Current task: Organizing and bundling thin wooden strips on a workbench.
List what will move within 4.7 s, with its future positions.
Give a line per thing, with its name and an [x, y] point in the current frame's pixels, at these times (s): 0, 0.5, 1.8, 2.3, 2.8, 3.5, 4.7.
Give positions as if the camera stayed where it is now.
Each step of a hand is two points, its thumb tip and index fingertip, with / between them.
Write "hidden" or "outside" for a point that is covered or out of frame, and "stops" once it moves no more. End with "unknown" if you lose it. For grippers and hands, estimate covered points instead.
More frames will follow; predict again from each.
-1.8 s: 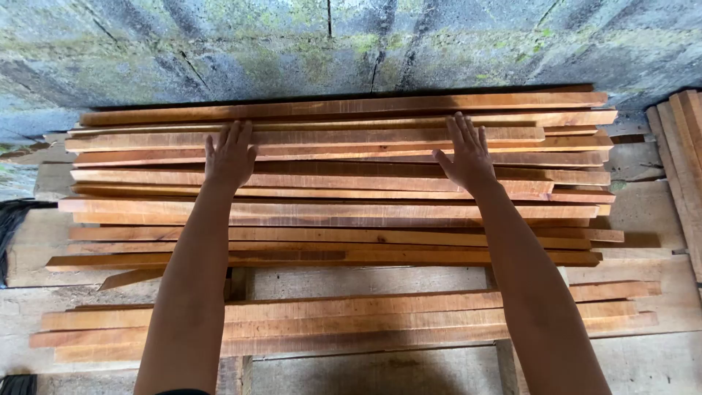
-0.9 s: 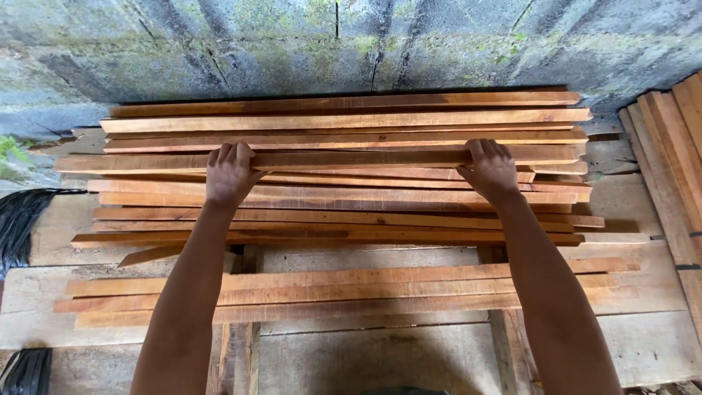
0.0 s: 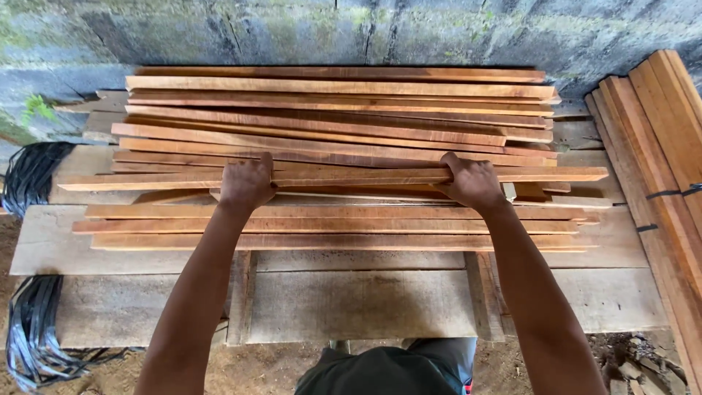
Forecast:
bunch of thin wooden strips: [349, 177] [350, 209] [355, 239] [358, 235] [352, 235] [346, 236] [351, 240]
left hand: [268, 188]/[262, 175] [291, 221]/[274, 201] [304, 269]/[295, 251] [302, 263]/[302, 246] [301, 259]/[293, 225] [292, 265]/[288, 216] [359, 269]/[354, 220]
right hand: [440, 189]/[448, 167] [442, 222]/[449, 200] [436, 267]/[437, 250] [435, 261]/[434, 249] [424, 261]/[429, 223] [408, 262]/[407, 215] [379, 267]/[377, 218]

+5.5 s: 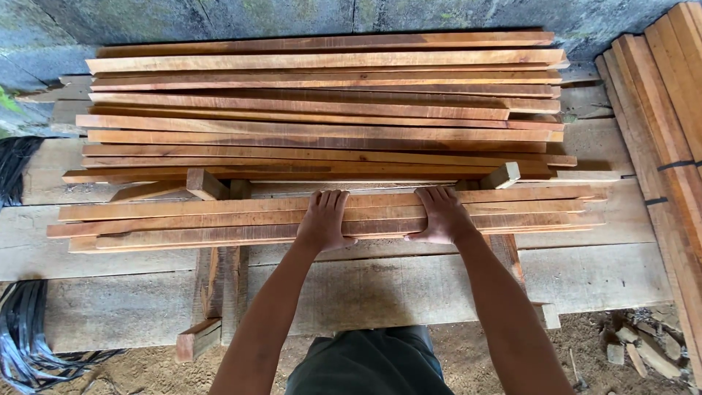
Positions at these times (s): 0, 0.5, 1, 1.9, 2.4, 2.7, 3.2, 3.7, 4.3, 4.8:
bunch of thin wooden strips: [342, 216] [345, 212] [356, 207] [360, 207] [361, 208] [359, 206] [360, 207] [356, 209] [348, 211] [339, 210]
left hand: [351, 243]/[346, 195] [391, 239]/[385, 189] [414, 235]/[413, 184] [453, 230]/[457, 177] [456, 231]/[461, 180] [458, 230]/[461, 180] [447, 232]/[451, 177] [354, 240]/[351, 187] [356, 243]/[346, 190] [303, 244]/[290, 193]
right hand: [410, 241]/[415, 193] [417, 238]/[423, 188] [485, 229]/[477, 194] [541, 226]/[532, 174] [543, 226]/[536, 176] [509, 228]/[521, 179] [512, 227]/[522, 176] [510, 236]/[519, 181] [386, 243]/[387, 187] [387, 240]/[388, 188]

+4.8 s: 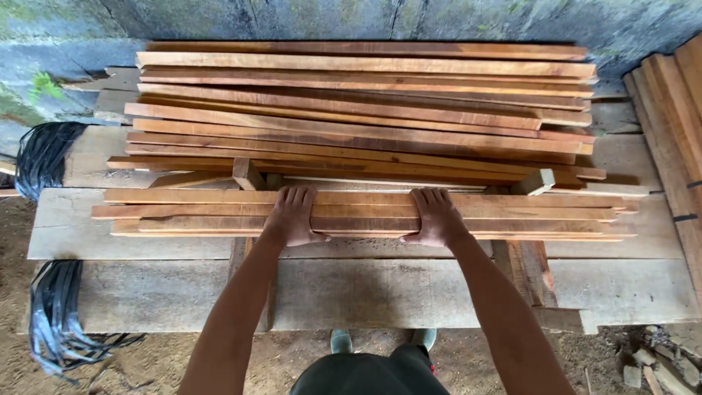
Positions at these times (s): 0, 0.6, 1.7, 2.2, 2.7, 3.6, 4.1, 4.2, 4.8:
left hand: [324, 242]/[314, 191] [326, 242]/[315, 185] [321, 244]/[309, 189] [300, 247]/[309, 208] [226, 247]/[221, 199] [233, 243]/[226, 198] [238, 243]/[222, 197] stops
right hand: [406, 242]/[411, 191] [403, 242]/[410, 191] [389, 246]/[403, 186] [324, 248]/[331, 188] [327, 246]/[332, 187] [323, 245]/[320, 199] stops

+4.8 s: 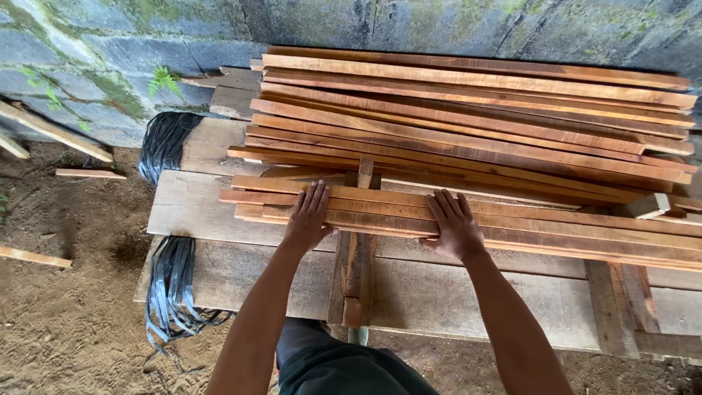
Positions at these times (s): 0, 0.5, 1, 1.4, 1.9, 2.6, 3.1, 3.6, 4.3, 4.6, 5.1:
bunch of thin wooden strips: [468, 223] [467, 223] [463, 219] [463, 218] [460, 217] [462, 216] [461, 216] stops
left hand: [334, 233]/[327, 187] [332, 231]/[328, 186] [336, 232]/[329, 185] [311, 228]/[309, 202] [258, 216]/[232, 200] [254, 226]/[233, 202] [254, 229]/[236, 203] [251, 228]/[231, 203] [249, 229]/[233, 202] stops
right hand: [420, 241]/[427, 196] [419, 241]/[426, 198] [420, 234]/[433, 213] [429, 234]/[433, 218] [438, 231]/[447, 219] [440, 238]/[452, 220] [437, 239]/[449, 220] [419, 233]/[429, 226] [427, 233]/[434, 216] [427, 237]/[434, 218] [415, 234]/[421, 218]

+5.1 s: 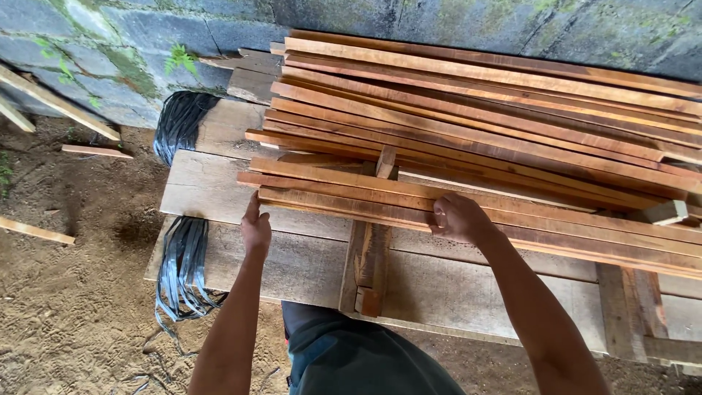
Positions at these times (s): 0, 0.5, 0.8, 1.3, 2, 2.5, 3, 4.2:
left hand: [268, 215]/[256, 187] [266, 214]/[259, 186] [266, 213]/[259, 187] [265, 214]/[261, 186] [245, 191]/[235, 168] [252, 197]/[240, 168] [257, 198]/[265, 176] [258, 175]/[262, 182]
right hand: [434, 230]/[440, 214] [436, 229]/[441, 213] [435, 228]/[441, 212] [435, 228]/[440, 212] [428, 212]/[434, 195] [434, 210]/[438, 194] [457, 219]/[462, 203] [453, 219]/[456, 199]

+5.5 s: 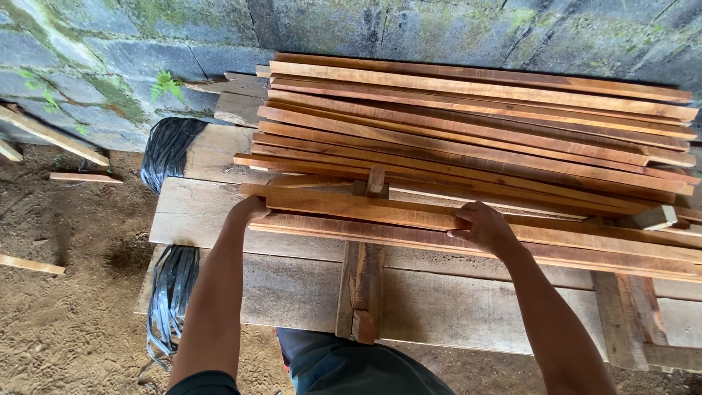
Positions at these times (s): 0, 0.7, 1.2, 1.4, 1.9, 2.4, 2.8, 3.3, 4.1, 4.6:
left hand: [274, 210]/[264, 212] [251, 209]/[249, 213] [248, 209]/[252, 203] [240, 211]/[247, 203] [241, 211]/[245, 200] [236, 213]/[243, 202] [243, 217]/[251, 209] [232, 202]/[240, 194] [236, 201]/[250, 202] [236, 203]/[247, 207]
right hand: [453, 237]/[455, 217] [436, 236]/[438, 215] [432, 236]/[435, 215] [432, 235]/[434, 215] [429, 235]/[429, 215] [434, 231]/[433, 223] [435, 231]/[433, 225] [434, 221]/[434, 211] [431, 221]/[434, 211] [447, 223]/[450, 211]

